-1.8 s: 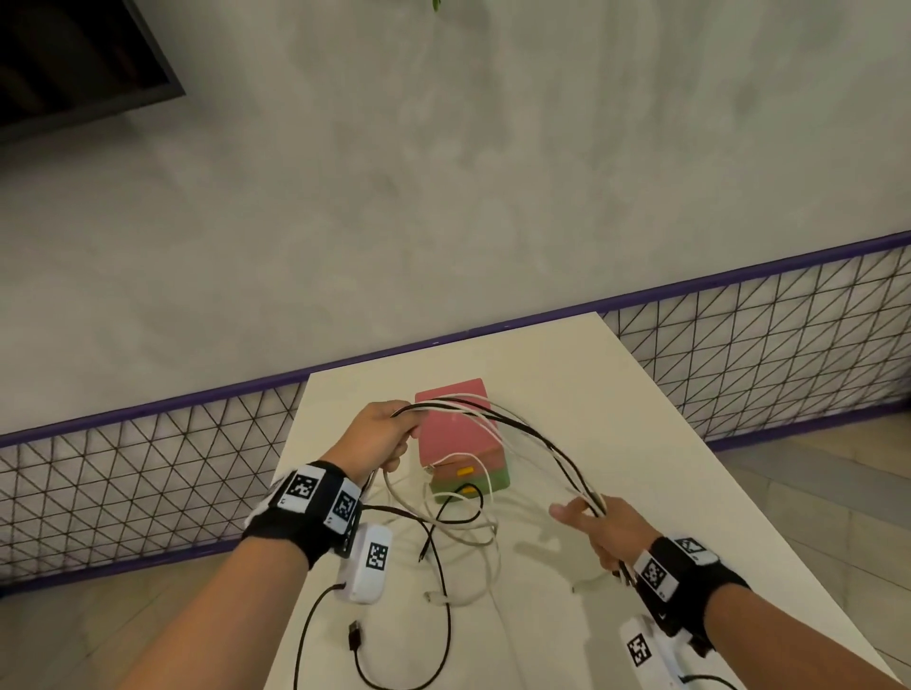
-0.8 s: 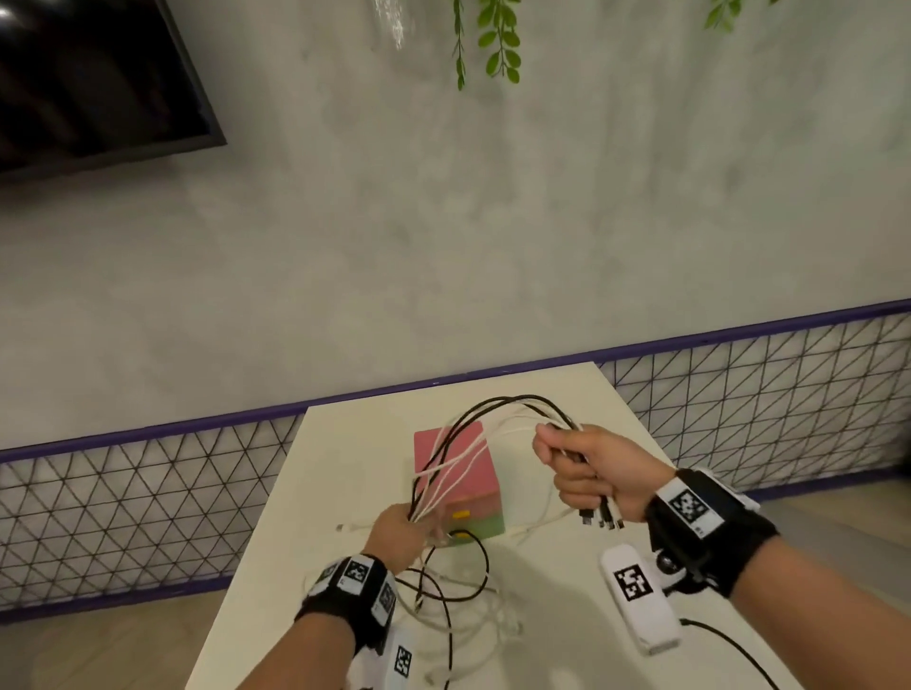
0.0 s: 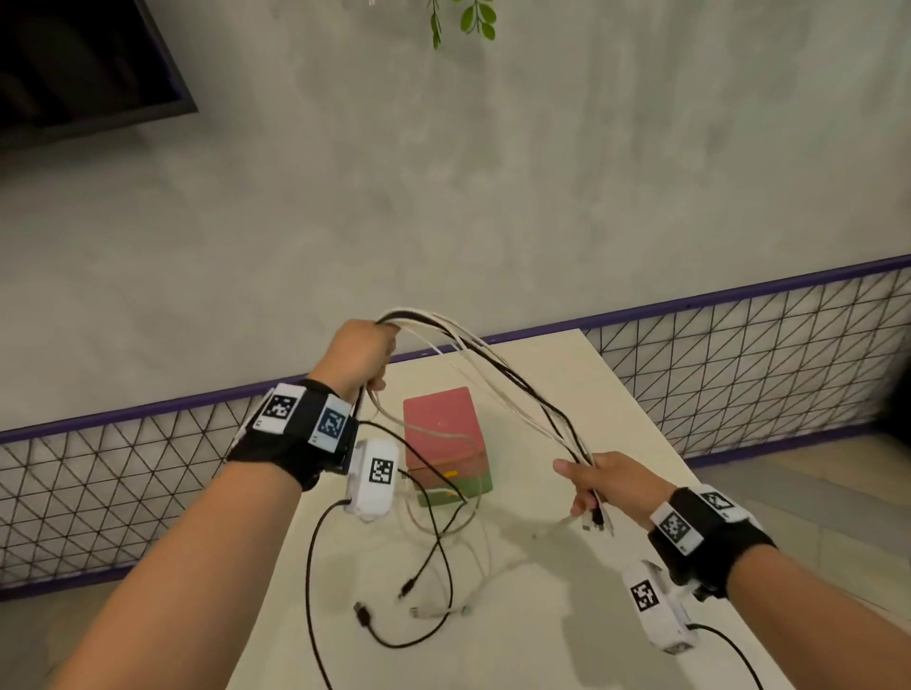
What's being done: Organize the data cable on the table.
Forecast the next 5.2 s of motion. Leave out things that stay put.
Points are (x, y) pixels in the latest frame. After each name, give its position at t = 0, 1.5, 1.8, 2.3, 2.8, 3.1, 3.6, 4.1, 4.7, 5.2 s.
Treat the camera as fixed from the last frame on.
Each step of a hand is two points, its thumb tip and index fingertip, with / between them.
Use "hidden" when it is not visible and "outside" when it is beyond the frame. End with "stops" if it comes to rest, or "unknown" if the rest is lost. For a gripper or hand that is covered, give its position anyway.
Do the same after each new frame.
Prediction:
bundle of black and white data cables: (441, 330) (435, 378) (433, 385) (434, 384) (459, 392) (458, 349) (461, 376) (438, 364) (433, 364) (454, 399)
left hand: (392, 331)/(387, 345) (393, 387)/(375, 408) (384, 393)/(366, 412) (402, 385)/(376, 403) (421, 321)/(392, 321) (437, 300)/(407, 293) (418, 243)/(410, 272) (351, 192)/(343, 224) (374, 208)/(360, 240) (464, 315)/(435, 340)
right hand: (552, 459)/(587, 495) (578, 408)/(602, 431) (572, 436)/(592, 461) (568, 462)/(578, 485) (537, 435)/(582, 375) (468, 404)/(468, 357) (458, 457)/(458, 471) (540, 531)/(557, 569) (525, 518)/(551, 520) (463, 365)/(471, 297)

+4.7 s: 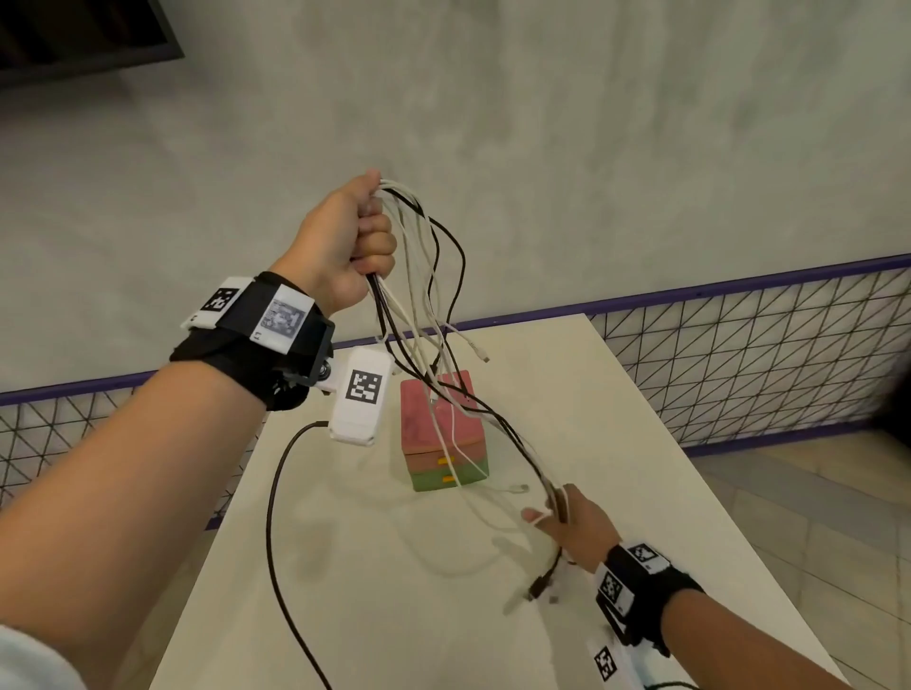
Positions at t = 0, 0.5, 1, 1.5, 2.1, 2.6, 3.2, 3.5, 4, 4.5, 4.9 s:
bundle of black and white data cables: (434, 349) (456, 389) (453, 344) (465, 342) (465, 402) (445, 441) (442, 449) (454, 455) (449, 456) (466, 459) (467, 462)
left hand: (375, 174)/(359, 210) (470, 298)/(438, 325) (396, 278)/(357, 302) (405, 313)/(376, 339) (411, 395)/(399, 377) (527, 532)/(542, 551) (534, 565)/(535, 586) (489, 598)/(490, 619) (458, 551)/(470, 550) (437, 507)/(451, 504) (354, 480)/(363, 481)
right hand: (523, 511)/(549, 513) (467, 352)/(479, 279) (510, 459)/(551, 492) (572, 429)/(609, 470) (574, 407)/(605, 448) (547, 454)/(533, 473) (546, 449)/(547, 468) (579, 430)/(581, 441) (567, 458)/(568, 460) (551, 498)/(558, 482) (580, 502)/(580, 513)

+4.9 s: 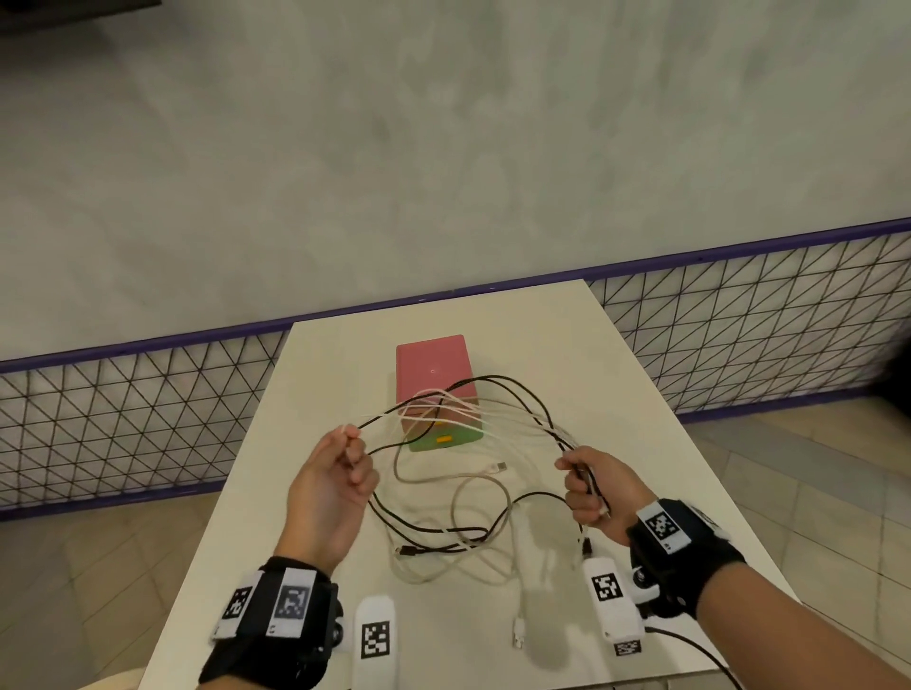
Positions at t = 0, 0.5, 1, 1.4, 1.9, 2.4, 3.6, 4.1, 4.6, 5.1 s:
bundle of black and white data cables: (455, 420) (451, 418) (432, 406) (444, 391) (446, 392) (439, 390) (449, 417) (453, 408) (457, 402) (461, 432)
left hand: (345, 435)/(354, 435) (419, 526)/(423, 538) (535, 474)/(533, 448) (538, 413)/(551, 410) (525, 393)/(535, 410) (512, 395)/(523, 401) (381, 530)/(407, 493) (487, 461)/(474, 438) (456, 443)/(445, 436) (427, 543)/(423, 512)
right hand: (566, 458)/(565, 468) (579, 375)/(604, 412) (526, 360)/(553, 398) (538, 367)/(555, 416) (535, 379)/(555, 429) (536, 374)/(554, 425) (605, 318)/(599, 362) (566, 334)/(577, 379) (573, 322)/(586, 371) (600, 291)/(586, 334)

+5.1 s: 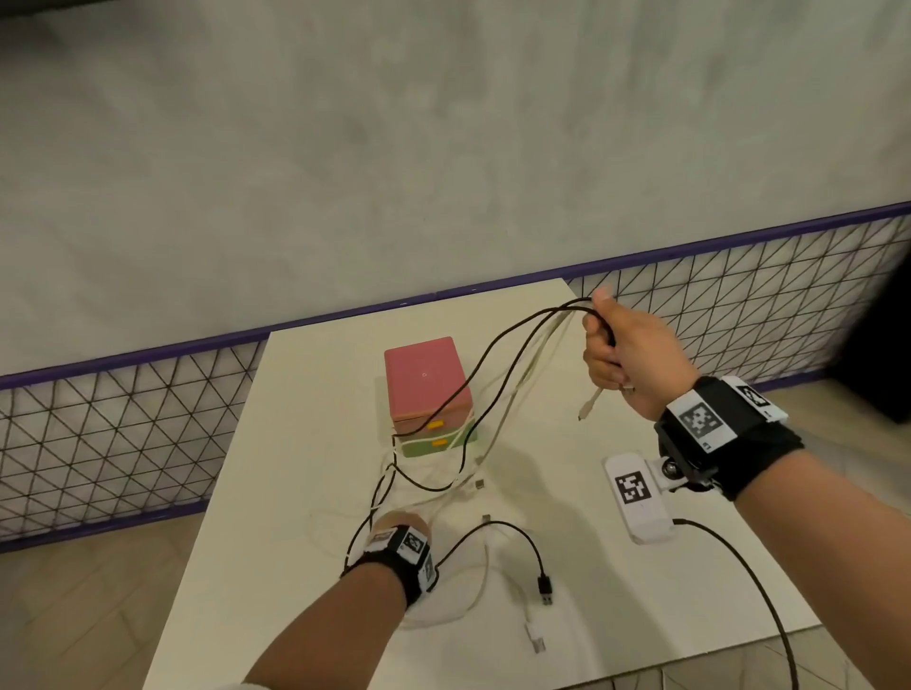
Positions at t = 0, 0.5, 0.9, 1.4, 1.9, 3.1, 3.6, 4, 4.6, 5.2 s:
bundle of black and white data cables: (463, 434) (457, 421) (457, 425) (444, 434) (444, 449) (444, 455) (443, 449) (441, 467) (446, 479) (469, 456)
left hand: (430, 550)/(423, 519) (455, 461)/(464, 471) (440, 466)/(419, 473) (402, 407)/(418, 406) (419, 420)/(399, 372) (350, 437)/(341, 423) (398, 588)/(376, 597) (352, 426)/(352, 435) (371, 397)/(380, 427) (483, 360)/(495, 371)
right hand: (601, 285)/(591, 328) (556, 313)/(553, 352) (566, 307)/(563, 343) (577, 308)/(575, 342) (542, 312)/(551, 349) (543, 339)/(557, 378) (515, 353)/(535, 392) (539, 353)/(555, 390) (523, 353)/(541, 392) (459, 430)/(459, 449)

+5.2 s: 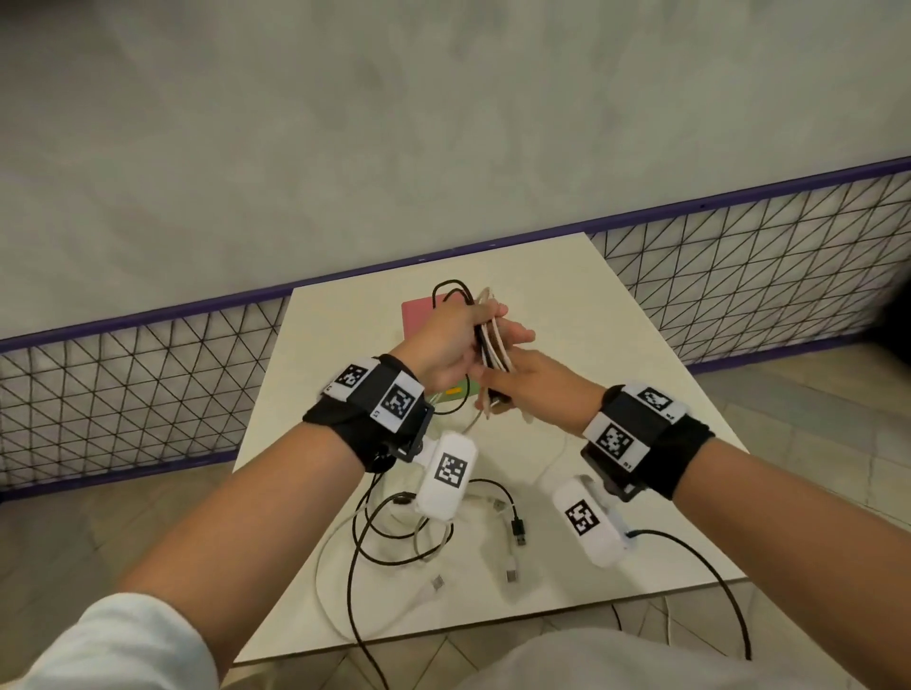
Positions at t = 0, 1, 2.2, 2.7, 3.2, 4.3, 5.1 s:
bundle of black and white data cables: (477, 391) (500, 367) (473, 357) (475, 363) (471, 347) (405, 292) (417, 301)
left hand: (493, 301)/(504, 311) (444, 297)/(429, 310) (432, 257)/(411, 292) (446, 251)/(438, 289) (458, 293)/(484, 334) (271, 208)/(285, 218) (382, 214)/(395, 246)
right hand: (468, 366)/(467, 385) (503, 292)/(537, 320) (437, 358)/(460, 378) (433, 391)/(457, 408) (453, 360)/(470, 385) (492, 364)/(500, 370) (415, 350)/(420, 361)

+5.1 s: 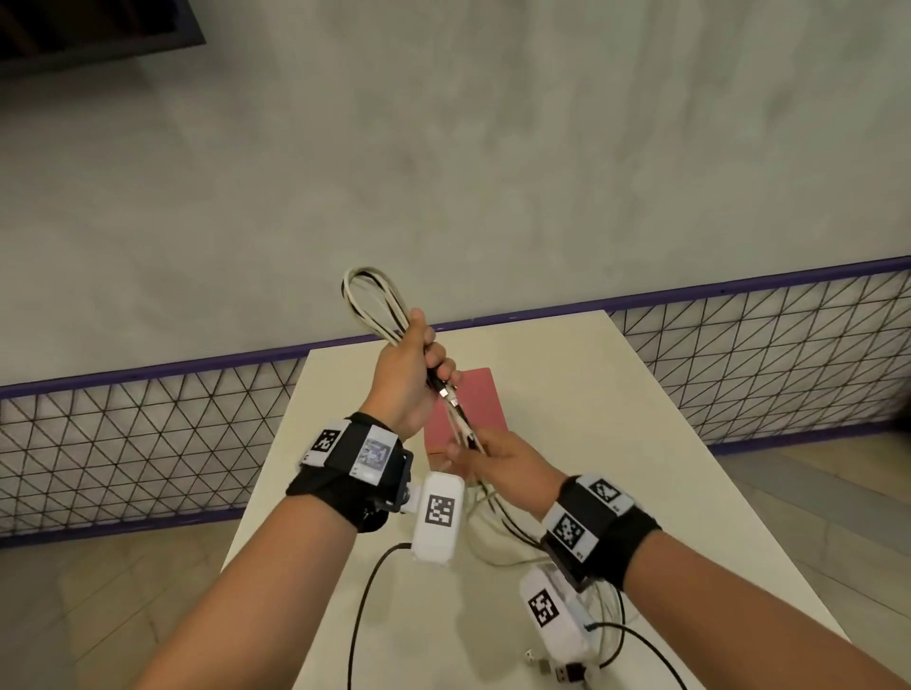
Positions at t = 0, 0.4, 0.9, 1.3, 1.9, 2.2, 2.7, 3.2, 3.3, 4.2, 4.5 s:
bundle of black and white data cables: (448, 398) (439, 404) (370, 392) (429, 434) (472, 431) (475, 436) (466, 428) (397, 358) (403, 366) (397, 393) (426, 407)
left hand: (418, 309)/(430, 343) (373, 316)/(392, 345) (322, 284)/(338, 313) (411, 364)/(475, 435) (501, 432)/(489, 457) (524, 443)/(521, 442) (498, 417)/(503, 441) (416, 321)/(422, 353) (425, 334)/(430, 366) (400, 359)/(419, 395) (436, 396)/(438, 413)
right hand: (443, 450)/(447, 462) (464, 460)/(476, 483) (464, 465)/(461, 479) (445, 403)/(457, 401) (465, 358)/(475, 360) (461, 347)/(481, 352) (452, 337)/(469, 326) (530, 515)/(527, 528) (525, 524)/(536, 513) (477, 496)/(484, 495) (458, 470)/(472, 482)

